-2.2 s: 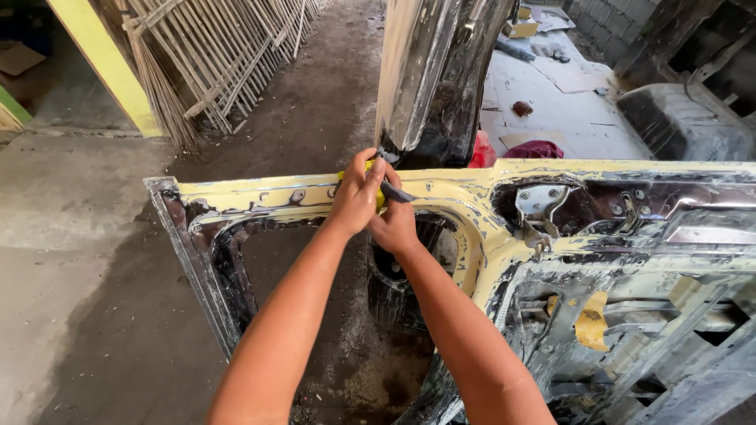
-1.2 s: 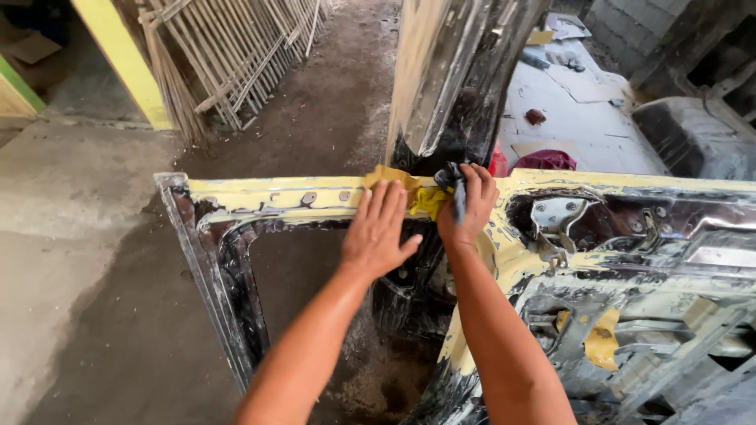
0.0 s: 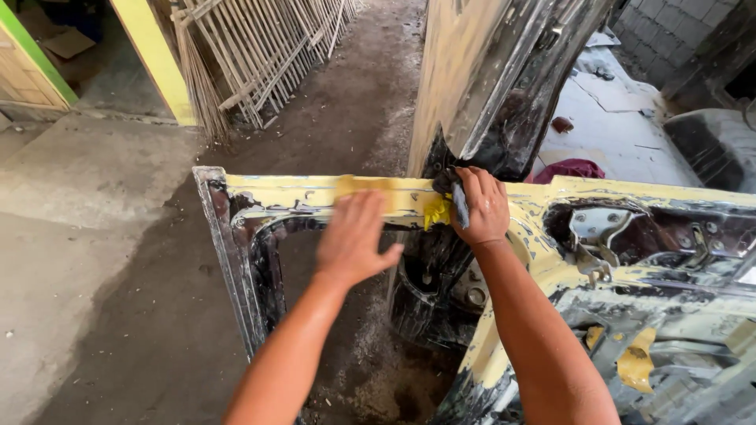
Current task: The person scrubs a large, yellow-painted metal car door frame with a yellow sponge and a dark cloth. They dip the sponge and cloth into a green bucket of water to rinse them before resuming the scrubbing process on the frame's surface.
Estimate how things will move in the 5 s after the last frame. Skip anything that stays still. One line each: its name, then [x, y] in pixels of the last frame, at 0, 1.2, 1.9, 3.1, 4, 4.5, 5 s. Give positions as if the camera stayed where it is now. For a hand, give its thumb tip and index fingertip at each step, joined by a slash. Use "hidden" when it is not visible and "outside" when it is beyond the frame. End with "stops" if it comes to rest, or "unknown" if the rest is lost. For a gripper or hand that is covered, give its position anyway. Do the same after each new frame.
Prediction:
yellow sanding sponge: [364, 189] [295, 191] [254, 191] [310, 186] [295, 187] [291, 188] [362, 189]
dark cloth bunched with a yellow rag: [451, 196] [433, 192] [438, 191] [445, 186] [449, 185] stops
left hand: [400, 245]/[376, 192] [349, 245]/[318, 194] [322, 236]/[275, 191] [373, 230]/[338, 183] [350, 231]/[319, 187] [348, 232]/[314, 191] [393, 249]/[372, 195]
right hand: [453, 203]/[458, 169] [424, 182]/[437, 169] [429, 180]/[442, 169] [433, 180]/[447, 166] stops

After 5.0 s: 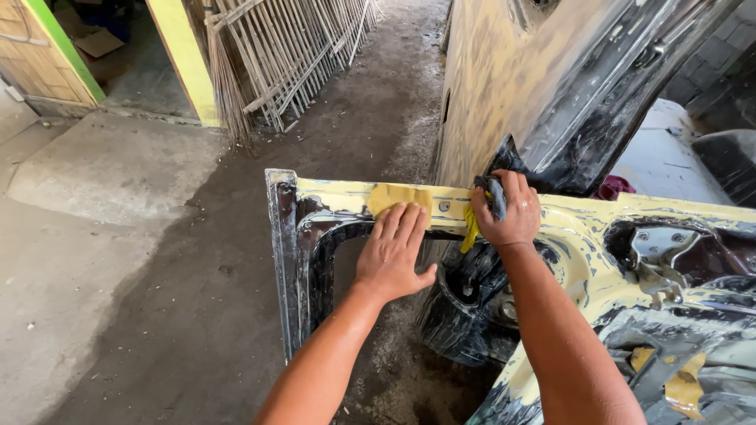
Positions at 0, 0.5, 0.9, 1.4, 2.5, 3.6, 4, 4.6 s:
yellow sanding sponge: [399, 198] [350, 193] [351, 193] [433, 196] [360, 194] [355, 190] [433, 195] [394, 192]
left hand: [429, 259]/[409, 204] [400, 244]/[371, 197] [399, 245]/[371, 196] [474, 261]/[455, 199] [409, 245]/[379, 193] [396, 239]/[374, 195] [456, 261]/[450, 201] [429, 249]/[417, 197]

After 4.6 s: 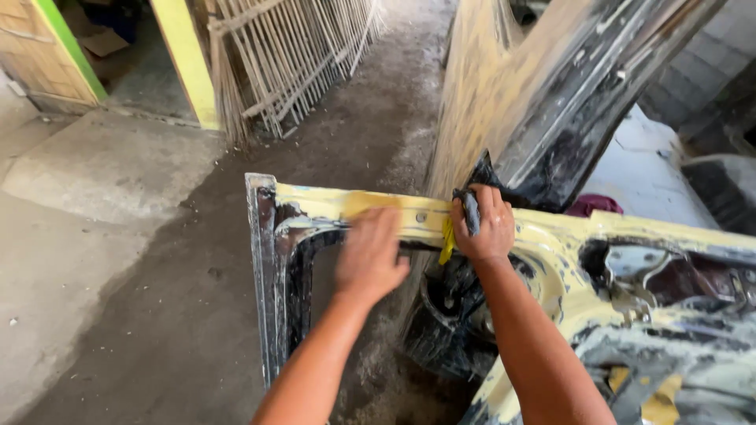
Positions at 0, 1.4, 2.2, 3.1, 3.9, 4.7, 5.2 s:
yellow sanding sponge: [371, 204] [331, 206] [402, 200] [347, 195] [350, 212] [460, 212] [439, 210]
dark cloth bunched with a yellow rag: [467, 213] [470, 212] [472, 210] [474, 212] [476, 215] [551, 223] [548, 222]
left hand: [404, 260]/[392, 209] [388, 254]/[353, 201] [432, 269]/[412, 204] [408, 252]/[364, 194] [399, 268]/[372, 215] [472, 274]/[473, 215] [462, 265]/[454, 211]
right hand: [457, 199]/[470, 188] [462, 199]/[475, 189] [460, 201]/[474, 190] [465, 201]/[477, 189] [466, 203]/[478, 192] [543, 219]/[570, 200] [539, 222]/[566, 198]

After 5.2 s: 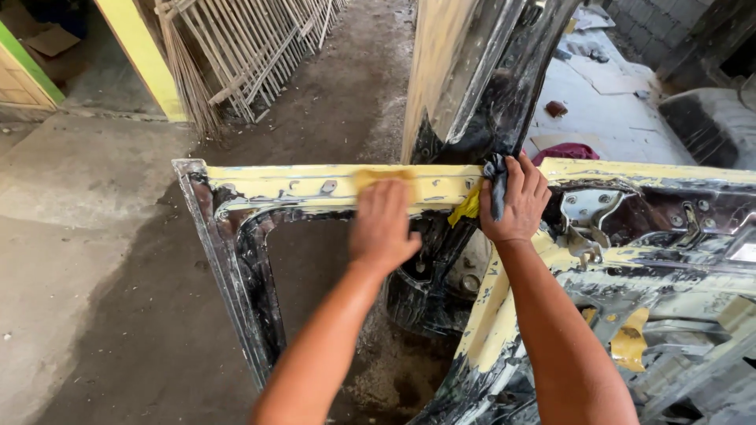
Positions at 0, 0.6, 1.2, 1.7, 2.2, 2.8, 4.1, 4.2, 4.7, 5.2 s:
yellow sanding sponge: [385, 182] [312, 183] [319, 185] [337, 184] [423, 181] [437, 181] [362, 185] [367, 175] [359, 181] [433, 164]
left hand: [414, 234]/[399, 181] [350, 229]/[329, 184] [361, 231]/[334, 186] [377, 232]/[354, 186] [436, 241]/[437, 186] [451, 243]/[456, 184] [387, 229]/[375, 186] [398, 221]/[384, 173] [385, 229]/[369, 178] [439, 234]/[438, 173]
right hand: [486, 185]/[510, 157] [488, 184]/[511, 157] [487, 185]/[508, 158] [488, 184]/[510, 158] [488, 185]/[511, 158] [488, 185]/[510, 159] [496, 186]/[515, 160] [496, 185]/[518, 160] [503, 186]/[521, 161] [503, 186]/[521, 162]

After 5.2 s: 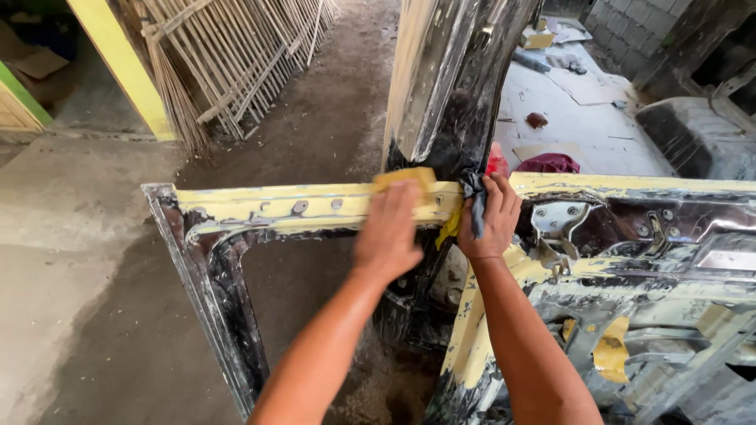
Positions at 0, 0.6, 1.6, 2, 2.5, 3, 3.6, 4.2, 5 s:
yellow sanding sponge: [404, 182] [391, 194] [197, 205] [197, 215] [212, 211] [420, 199] [416, 204] [363, 198] [374, 205]
dark cloth bunched with a yellow rag: [474, 198] [470, 198] [469, 197] [291, 211] [291, 214] [483, 203] [495, 213] [502, 212] [502, 217]
left hand: [413, 249]/[410, 190] [407, 256]/[404, 198] [251, 248]/[215, 205] [257, 247]/[207, 213] [269, 248]/[220, 213] [433, 259]/[433, 203] [424, 253]/[424, 205] [392, 245]/[376, 200] [398, 255]/[383, 203]
right hand: [470, 201]/[486, 178] [467, 200]/[482, 176] [466, 197]/[479, 175] [288, 206]/[290, 199] [290, 207]/[286, 197] [476, 204]/[489, 195] [497, 213]/[507, 209] stops

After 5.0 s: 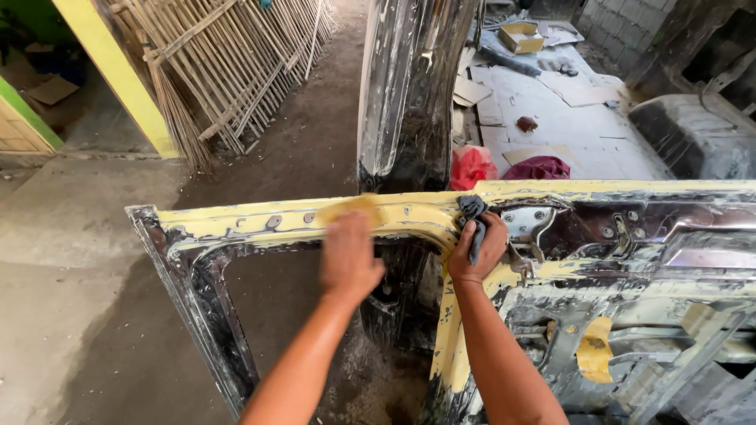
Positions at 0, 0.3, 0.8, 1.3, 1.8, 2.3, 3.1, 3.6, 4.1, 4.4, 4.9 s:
yellow sanding sponge: [350, 213] [408, 218] [436, 217] [421, 216] [353, 221] [358, 217] [353, 215] [371, 213] [391, 195] [270, 198] [186, 215]
dark cloth bunched with a yellow rag: [472, 221] [473, 221] [474, 219] [474, 218] [478, 221] [477, 222] [476, 220] [476, 219] [479, 218] [476, 217] [263, 217]
left hand: [375, 260]/[358, 210] [381, 245]/[420, 221] [411, 244]/[443, 224] [405, 244]/[435, 224] [340, 250]/[369, 226] [348, 249]/[364, 215] [375, 262]/[365, 214] [385, 266]/[377, 212] [407, 258]/[384, 194] [309, 251]/[269, 199] [247, 247]/[188, 218]
right hand: [470, 221]/[482, 215] [469, 221]/[481, 215] [470, 219]/[483, 213] [470, 219]/[484, 213] [472, 220]/[486, 214] [473, 222]/[487, 215] [473, 222]/[484, 214] [471, 222]/[484, 214] [469, 221]/[486, 214] [471, 218]/[482, 214] [274, 225]/[268, 205]

